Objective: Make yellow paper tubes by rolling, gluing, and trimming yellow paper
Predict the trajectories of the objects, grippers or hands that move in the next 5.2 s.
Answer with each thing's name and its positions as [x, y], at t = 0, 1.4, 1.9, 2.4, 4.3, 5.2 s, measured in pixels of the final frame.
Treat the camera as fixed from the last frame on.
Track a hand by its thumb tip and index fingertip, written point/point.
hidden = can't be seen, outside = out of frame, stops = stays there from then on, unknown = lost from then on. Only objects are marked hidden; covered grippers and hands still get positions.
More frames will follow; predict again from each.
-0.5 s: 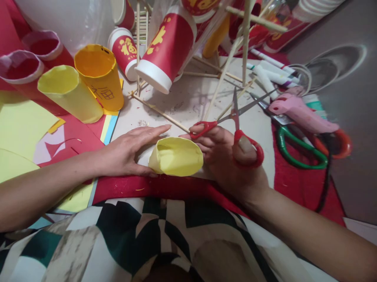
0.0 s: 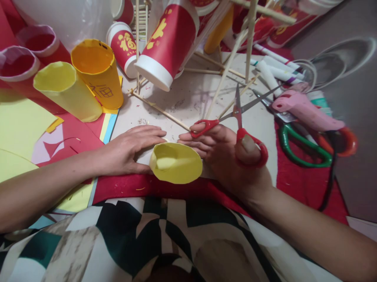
yellow paper tube: [176, 163] [180, 161] [180, 160] [178, 152] [161, 166] [173, 204]
red-handled scissors: [237, 121] [230, 126] [239, 122] [240, 120] [234, 121] [210, 130]
left hand: [155, 170]/[168, 144] [162, 171]/[172, 148] [161, 179]/[179, 130] [169, 173]/[178, 116] [163, 189]/[179, 127] [166, 160]/[174, 152]
right hand: [231, 125]/[196, 131] [230, 142]/[196, 137] [242, 135]/[200, 131] [239, 136]/[203, 128] [257, 139]/[197, 139] [221, 137]/[181, 142]

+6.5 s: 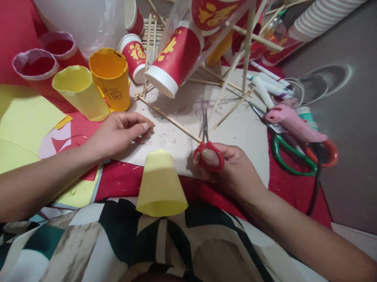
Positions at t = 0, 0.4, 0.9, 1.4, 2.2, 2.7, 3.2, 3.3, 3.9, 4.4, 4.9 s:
yellow paper tube: [161, 185] [153, 160] [152, 147] [152, 147] [153, 155] [152, 155] [152, 155] [152, 155] [152, 155] [156, 154] [167, 142]
red-handled scissors: [206, 143] [204, 143] [203, 144] [203, 147] [212, 148] [196, 224] outside outside [192, 205] [226, 179] [272, 149]
left hand: [156, 124]/[155, 129] [151, 263]/[194, 233] [164, 123]/[166, 125] [165, 186]/[159, 169] [161, 179]/[171, 156] [207, 250]/[211, 241] outside outside [197, 228]/[180, 228] [173, 181]/[166, 162] [165, 178]/[171, 185]
right hand: [199, 150]/[197, 167] [198, 151]/[195, 167] [196, 153]/[193, 169] [195, 155]/[193, 170] [204, 158]/[196, 171] [183, 229]/[193, 232] outside outside/[207, 272] [182, 210]/[183, 204] [190, 198]/[197, 195] [225, 160]/[209, 155]

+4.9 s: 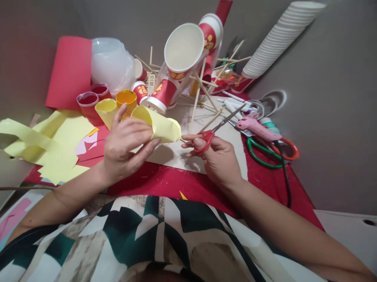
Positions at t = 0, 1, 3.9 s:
yellow paper tube: [157, 126] [188, 134] hidden
red-handled scissors: [214, 132] [229, 128] [176, 163]
left hand: [156, 141]/[159, 144] [121, 137]/[119, 115] unknown
right hand: [192, 139]/[187, 141] [200, 142]/[190, 133] [181, 172]/[198, 173]

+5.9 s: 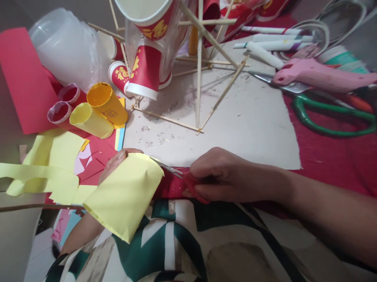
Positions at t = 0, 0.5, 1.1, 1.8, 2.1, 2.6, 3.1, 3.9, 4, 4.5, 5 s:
yellow paper tube: hidden hidden [176, 219] [171, 211] [152, 190] [164, 167] [172, 184] [150, 192] [146, 207] stops
red-handled scissors: [181, 175] [182, 174] [189, 172] [190, 171] [187, 162] [186, 166] [190, 176] [202, 171] [198, 182] [195, 184] [189, 186]
right hand: [191, 191]/[218, 191] [189, 190]/[209, 195] [197, 192]/[212, 198] [193, 188]/[213, 196] [191, 177]/[212, 184] [191, 185]/[209, 192] [187, 204]/[216, 207] [200, 209]/[219, 203] [197, 217]/[221, 208] [201, 204]/[226, 208] [194, 204]/[215, 206]

